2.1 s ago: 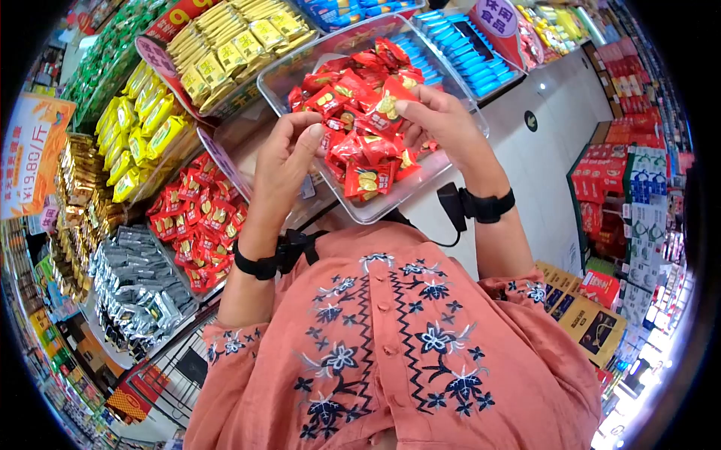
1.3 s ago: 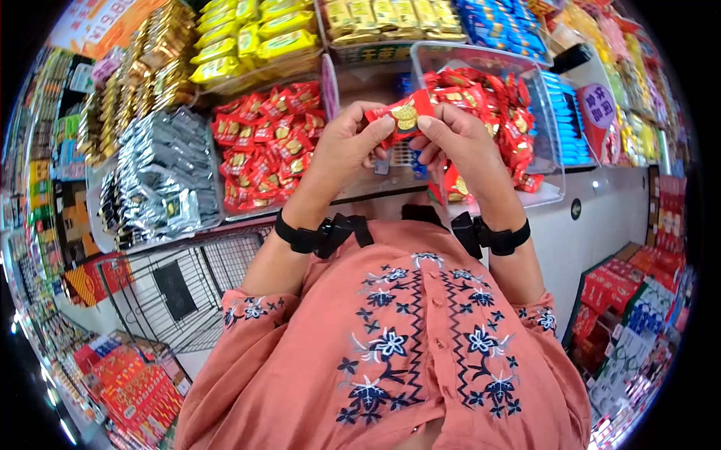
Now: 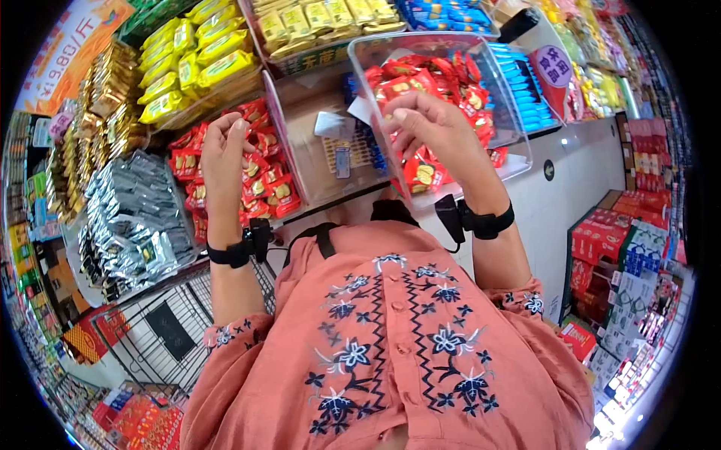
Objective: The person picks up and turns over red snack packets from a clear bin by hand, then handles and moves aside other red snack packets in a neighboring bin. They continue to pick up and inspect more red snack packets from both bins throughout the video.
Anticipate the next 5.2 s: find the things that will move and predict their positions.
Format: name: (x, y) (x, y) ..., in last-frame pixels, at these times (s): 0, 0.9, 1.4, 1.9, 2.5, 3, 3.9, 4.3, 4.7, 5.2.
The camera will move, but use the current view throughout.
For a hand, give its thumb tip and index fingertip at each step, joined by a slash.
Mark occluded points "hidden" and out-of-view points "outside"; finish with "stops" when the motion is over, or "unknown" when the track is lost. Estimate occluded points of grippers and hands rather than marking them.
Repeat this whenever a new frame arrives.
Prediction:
red snack packet: hidden (443, 145) (373, 127) (276, 142) (220, 160) (199, 157) hidden hidden hidden hidden
red snack packet: hidden hidden hidden hidden hidden hidden hidden (411, 138) (419, 110) (282, 138)
left hand: (241, 121)/(242, 116) (341, 123)/(346, 119) (350, 117)/(368, 119) (261, 147)/(261, 130) (206, 171)/(210, 175) (197, 163)/(191, 163) (343, 122)/(343, 113) (361, 135)/(364, 127) (347, 116)/(366, 124) (260, 141)/(268, 134)
right hand: (400, 111)/(390, 113) (442, 143)/(441, 126) (401, 117)/(382, 111) (297, 136)/(294, 134) (270, 164)/(272, 157) (280, 160)/(279, 153) (421, 146)/(424, 128) (417, 141)/(419, 134) (449, 109)/(440, 103) (310, 132)/(306, 119)

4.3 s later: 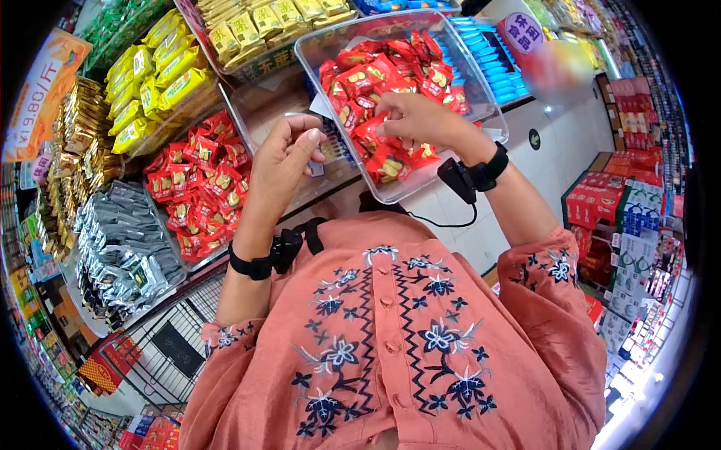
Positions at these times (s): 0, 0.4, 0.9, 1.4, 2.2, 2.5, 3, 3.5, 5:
red snack packet: (373, 127) (368, 98) (236, 150) (195, 182) (156, 200) hidden hidden hidden hidden
left hand: (314, 133)/(318, 124) (295, 117)/(319, 121) (216, 157)/(225, 148) (188, 191)/(193, 178) (157, 203)/(150, 198) (165, 197)/(156, 192) (225, 191)/(204, 175) (210, 197)/(191, 189) (307, 114)/(310, 108)
right hand: (379, 129)/(382, 121) (400, 91)/(390, 86) (260, 140)/(257, 127) (206, 174)/(216, 170) (227, 199)/(233, 192) (231, 203)/(235, 197) (230, 210)/(235, 204) (235, 209)/(239, 201) (366, 118)/(356, 111)

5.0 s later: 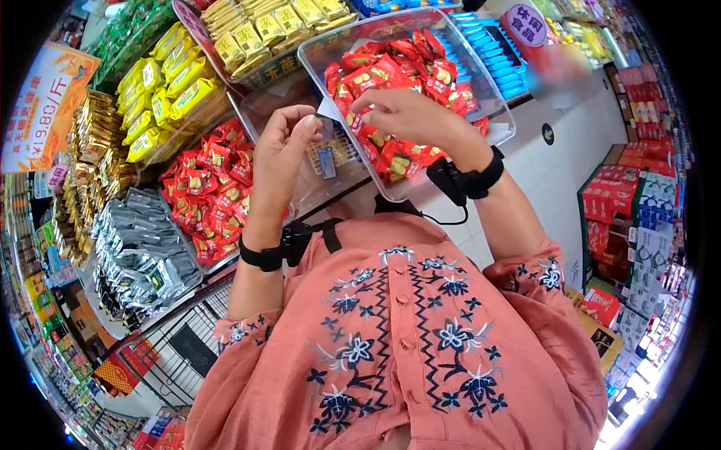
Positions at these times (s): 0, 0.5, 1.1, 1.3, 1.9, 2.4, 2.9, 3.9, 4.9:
red snack packet: (360, 116) (345, 89) (226, 150) (209, 166) (199, 178) hidden hidden hidden hidden
red snack packet: hidden hidden hidden hidden hidden (394, 166) (398, 163) (234, 164) (186, 211)
left hand: (310, 118)/(313, 112) (294, 126)/(308, 122) (228, 155)/(233, 148) (206, 180)/(197, 178) (201, 181)/(189, 178) (207, 161)/(198, 157) (324, 138)/(324, 129) (242, 169)/(245, 165) (194, 216)/(183, 217)
right hand: (368, 118)/(359, 113) (383, 84)/(375, 93) (296, 149)/(290, 147) (292, 150)/(287, 146) (295, 156)/(290, 152) (397, 118)/(391, 109) (413, 161)/(411, 149) (293, 161)/(292, 154) (260, 187)/(261, 179)

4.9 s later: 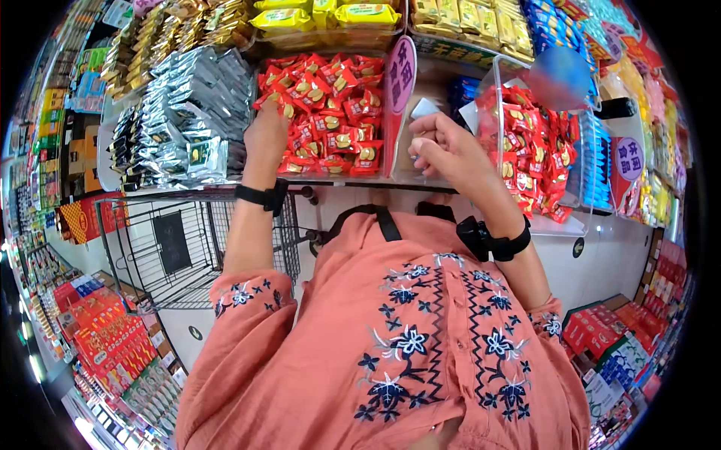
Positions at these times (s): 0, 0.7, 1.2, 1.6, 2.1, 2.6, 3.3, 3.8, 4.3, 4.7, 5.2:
red snack packet: hidden hidden hidden hidden hidden (553, 172) (502, 119) (492, 128) (491, 124) (456, 120) (305, 117)
left hand: (286, 117)/(273, 110) (338, 83)/(331, 78) (454, 110)/(448, 106) (472, 128)/(470, 126) (482, 133)/(477, 132) (485, 132)/(479, 132) (491, 108)/(503, 118) (488, 119)/(481, 121) (469, 126)/(464, 134) (429, 115)/(433, 115) (301, 126)/(298, 124)
right hand: (417, 141)/(413, 134) (545, 121)/(533, 110) (530, 159)/(537, 146) (523, 163)/(527, 161) (538, 164)/(534, 159) (558, 163)/(553, 160) (525, 145)/(528, 134) (514, 135)/(502, 117) (511, 124)/(499, 117) (468, 119)/(460, 112) (441, 110)/(431, 109)

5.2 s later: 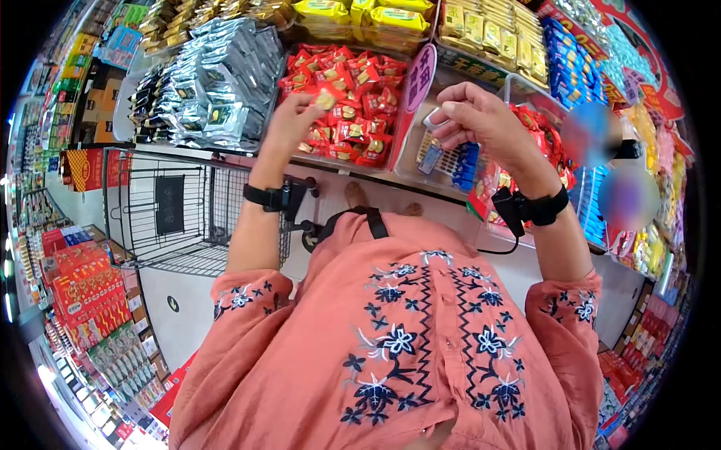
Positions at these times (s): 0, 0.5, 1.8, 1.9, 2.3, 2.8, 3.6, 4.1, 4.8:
red snack packet: (326, 98) (286, 110) hidden hidden hidden hidden hidden hidden hidden
red snack packet: hidden hidden (531, 123) (534, 127) (554, 132) (545, 153) (532, 159) (354, 83) (372, 77)
left hand: (321, 105)/(318, 104) (285, 115)/(274, 112) (436, 115)/(426, 105) (444, 116)/(435, 106) (537, 132)/(528, 139) (540, 150)/(538, 144) (524, 163)/(518, 155) (355, 86)/(344, 83) (371, 91)/(369, 82)
right hand: (449, 102)/(441, 104) (459, 103)/(451, 104) (529, 142)/(530, 127) (537, 138)/(539, 125) (567, 148)/(562, 136) (573, 164)/(562, 147) (551, 164)/(542, 161) (553, 144)/(541, 141) (553, 149)/(542, 146)

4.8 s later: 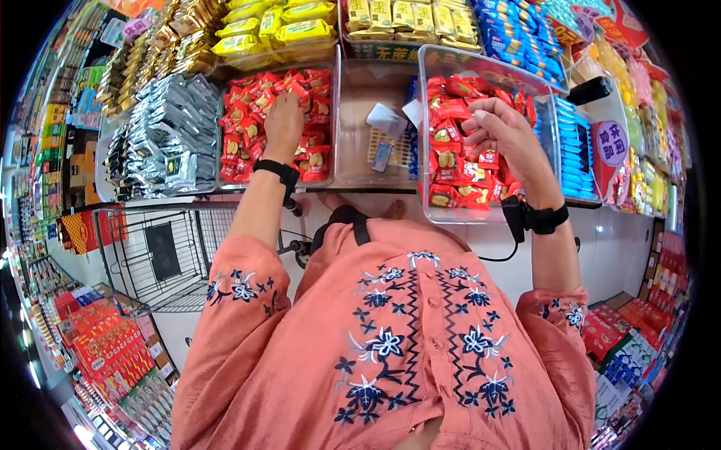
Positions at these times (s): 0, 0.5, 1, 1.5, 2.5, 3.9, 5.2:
red snack packet: hidden (457, 110) (443, 103) (460, 100) (427, 106) (401, 98) (373, 103)
left hand: (298, 108)/(294, 101) (320, 93)/(314, 90) (358, 115)/(355, 109) (432, 106)/(422, 84) (418, 102)/(427, 107) (374, 100)/(379, 92) (346, 104)/(359, 104)
right hand: (480, 111)/(471, 111) (483, 105)/(477, 94) (452, 95)/(437, 84) (502, 101)/(482, 89) (460, 101)/(461, 125) (421, 83)/(412, 94) (391, 89)/(387, 99)

